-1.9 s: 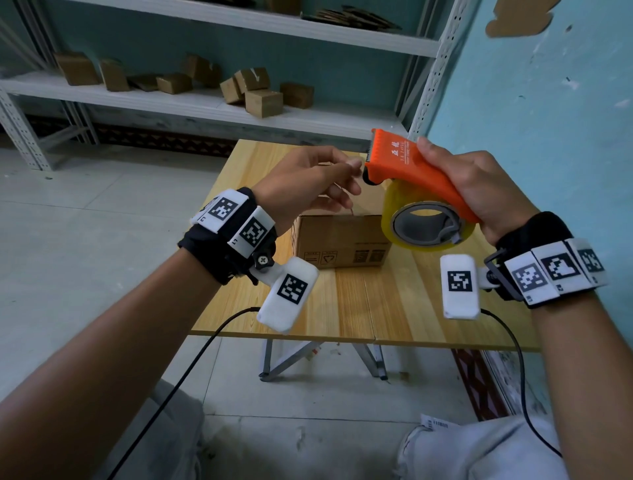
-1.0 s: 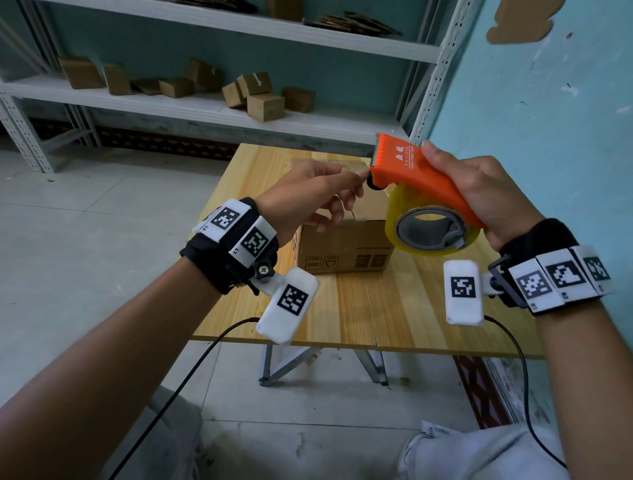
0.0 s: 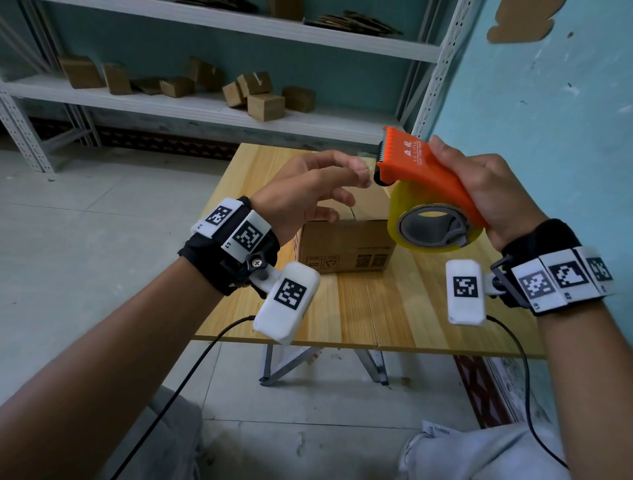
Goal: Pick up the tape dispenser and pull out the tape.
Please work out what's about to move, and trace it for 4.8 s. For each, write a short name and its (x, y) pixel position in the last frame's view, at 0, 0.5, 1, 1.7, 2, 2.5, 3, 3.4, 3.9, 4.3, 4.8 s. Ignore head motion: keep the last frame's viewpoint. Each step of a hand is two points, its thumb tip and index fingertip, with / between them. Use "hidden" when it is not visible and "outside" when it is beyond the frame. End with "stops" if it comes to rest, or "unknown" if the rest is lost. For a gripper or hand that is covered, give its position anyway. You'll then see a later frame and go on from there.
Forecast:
orange tape dispenser with tape roll: (428, 189) (426, 187) (425, 190) (427, 190) (425, 191) (425, 191) (425, 191) (426, 191) (440, 183) (432, 191) (431, 190)
left hand: (367, 176)/(365, 174) (364, 172)/(362, 173) (364, 172)/(364, 173) (365, 175)/(369, 183) (365, 176)/(368, 182) (367, 177)/(370, 183) (366, 177)/(369, 185) (367, 179)/(366, 186) (360, 173)/(356, 184) (364, 167)/(368, 168) (364, 170)/(368, 173)
right hand: (434, 136)/(431, 185) (432, 137)/(432, 184) (427, 138)/(435, 186) (430, 138)/(436, 185) (430, 139)/(420, 181) (429, 137)/(432, 183) (429, 139)/(426, 182) (429, 137)/(432, 183) (448, 130)/(433, 173) (436, 138)/(433, 182) (435, 138)/(434, 181)

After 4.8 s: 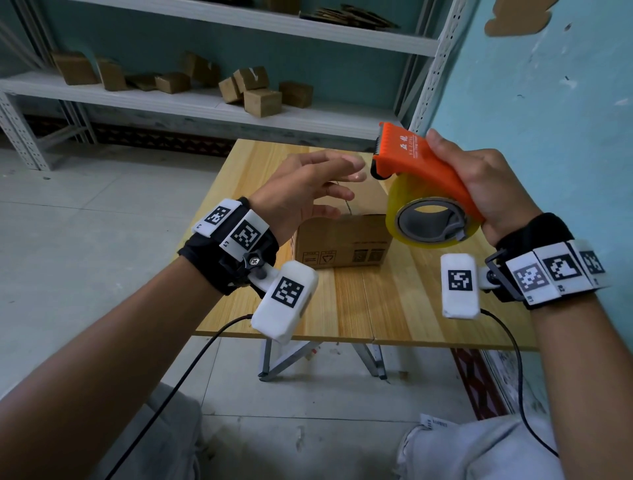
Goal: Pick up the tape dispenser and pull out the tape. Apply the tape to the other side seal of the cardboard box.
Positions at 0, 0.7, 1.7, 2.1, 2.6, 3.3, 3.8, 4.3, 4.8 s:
orange tape dispenser with tape roll: (426, 184) (432, 184) (416, 187) (412, 187) (406, 185) (400, 188) (411, 186) (429, 186) (422, 184)
left hand: (359, 164)/(363, 167) (356, 182)/(358, 170) (354, 141)/(355, 175) (345, 145)/(353, 173) (335, 155)/(343, 179) (328, 156)/(337, 184) (329, 154)/(332, 184) (315, 158)/(321, 186) (292, 173)/(292, 184)
right hand: (430, 131)/(429, 175) (436, 130)/(431, 175) (411, 136)/(426, 185) (401, 134)/(410, 182) (390, 136)/(410, 183) (380, 140)/(403, 189) (388, 138)/(415, 186) (404, 144)/(436, 189) (392, 148)/(425, 173)

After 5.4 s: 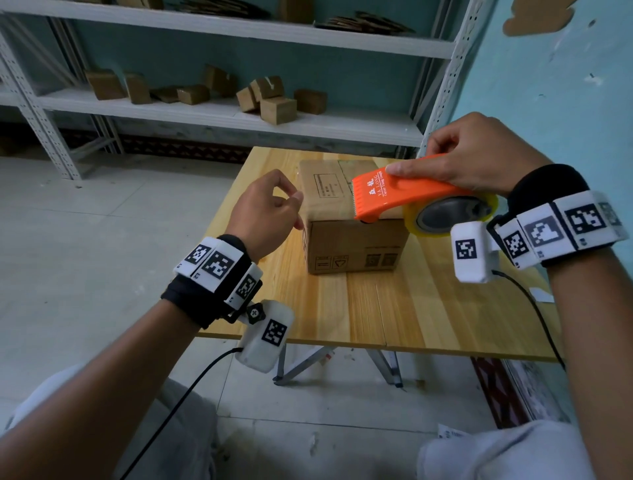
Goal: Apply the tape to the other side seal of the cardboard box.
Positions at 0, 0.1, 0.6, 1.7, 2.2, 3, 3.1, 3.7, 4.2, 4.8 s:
orange tape dispenser with tape roll: (421, 197) (417, 198) (416, 200) (410, 201) (407, 202) stops
left hand: (302, 188)/(300, 192) (299, 189)/(297, 195) (301, 195)/(299, 201) (301, 204)/(299, 209) (299, 208)/(298, 214) (301, 209)/(301, 217) (301, 210)/(301, 217) (290, 201)/(289, 217) (340, 207)/(315, 184) (344, 202)/(316, 182)
right hand: (386, 168)/(424, 178) (381, 171)/(419, 177) (376, 174)/(417, 175) (370, 178)/(409, 176) (365, 182)/(407, 177) (363, 187)/(404, 181) stops

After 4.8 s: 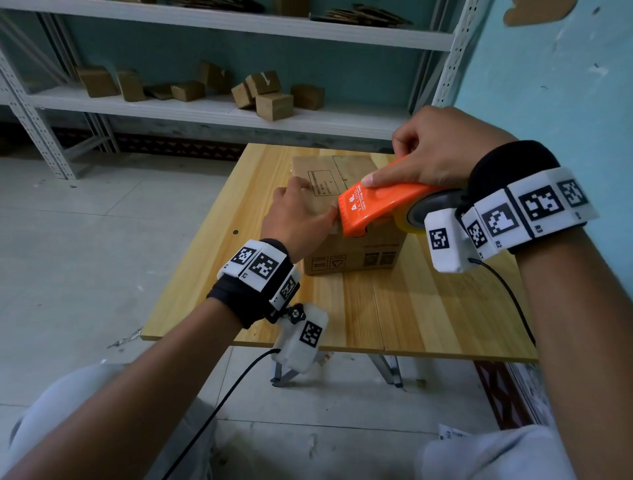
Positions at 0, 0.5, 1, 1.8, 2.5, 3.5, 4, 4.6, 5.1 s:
orange tape dispenser with tape roll: (404, 203) (403, 203) (402, 202) (395, 203) (383, 198) (385, 194) (388, 197) (416, 200) (434, 199)
brown cardboard box: (346, 217) (346, 217) (346, 217) (341, 217) (330, 213) stops
left hand: (338, 200)/(310, 179) (304, 196)/(299, 182) (335, 202)/(308, 175) (329, 196)/(333, 181) (320, 197)/(325, 192) (318, 216)/(325, 189) (319, 216)/(323, 192) (316, 200)/(321, 179) (315, 204)/(322, 185)
right hand: (358, 182)/(402, 178) (358, 183)/(403, 178) (357, 182)/(402, 179) (352, 174)/(397, 178) (347, 182)/(382, 179) (343, 183)/(388, 185) (348, 184)/(394, 190) (378, 183)/(422, 199) (391, 186)/(434, 197)

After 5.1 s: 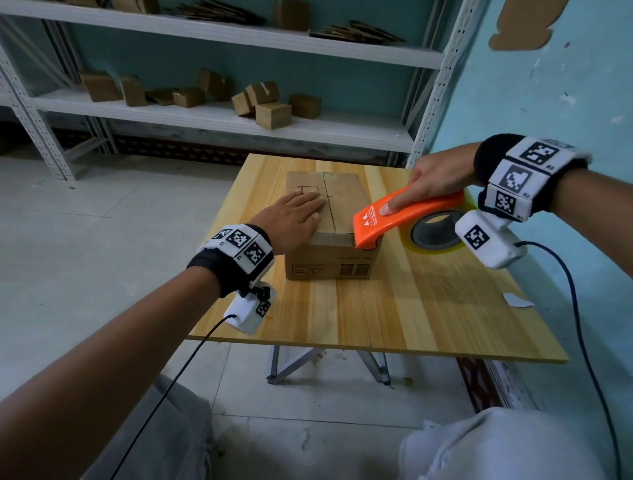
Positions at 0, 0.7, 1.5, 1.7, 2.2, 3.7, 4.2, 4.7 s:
orange tape dispenser with tape roll: (414, 219) (415, 216) (403, 224) (396, 223) (398, 230) (417, 236) (423, 240) (442, 244)
left hand: (313, 219)/(319, 201) (345, 219)/(332, 199) (341, 245)/(348, 214) (338, 247)/(344, 213) (338, 238)/(346, 207) (335, 233)/(342, 209) (337, 242)/(341, 214) (340, 230)/(347, 208)
right hand: (378, 207)/(415, 216) (381, 208)/(416, 217) (367, 212)/(406, 221) (360, 210)/(399, 218) (363, 215)/(403, 227) (385, 218)/(420, 238) (394, 222)/(423, 240) (408, 230)/(443, 245)

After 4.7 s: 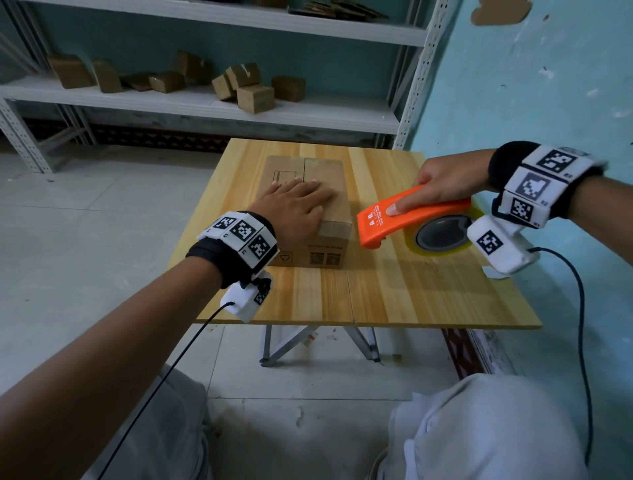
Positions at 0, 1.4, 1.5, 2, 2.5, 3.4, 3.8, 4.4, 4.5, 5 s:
orange tape dispenser with tape roll: (418, 218) (428, 225) (428, 226) (431, 226) (419, 223) (405, 220) (401, 220) (448, 265) (465, 237) (402, 215)
left hand: (320, 209)/(328, 188) (350, 213)/(349, 185) (350, 213)/(348, 185) (350, 214)/(348, 185) (353, 214)/(349, 184) (351, 219)/(352, 190) (350, 225)/(351, 198) (347, 220)/(350, 193) (346, 215)/(346, 187) (350, 215)/(350, 186)
right hand: (385, 205)/(420, 219) (401, 208)/(426, 227) (402, 208)/(427, 228) (406, 207)/(432, 229) (386, 212)/(422, 225) (370, 217)/(404, 199) (370, 218)/(404, 203) (425, 262)/(443, 247) (429, 240)/(467, 227) (391, 202)/(408, 211)

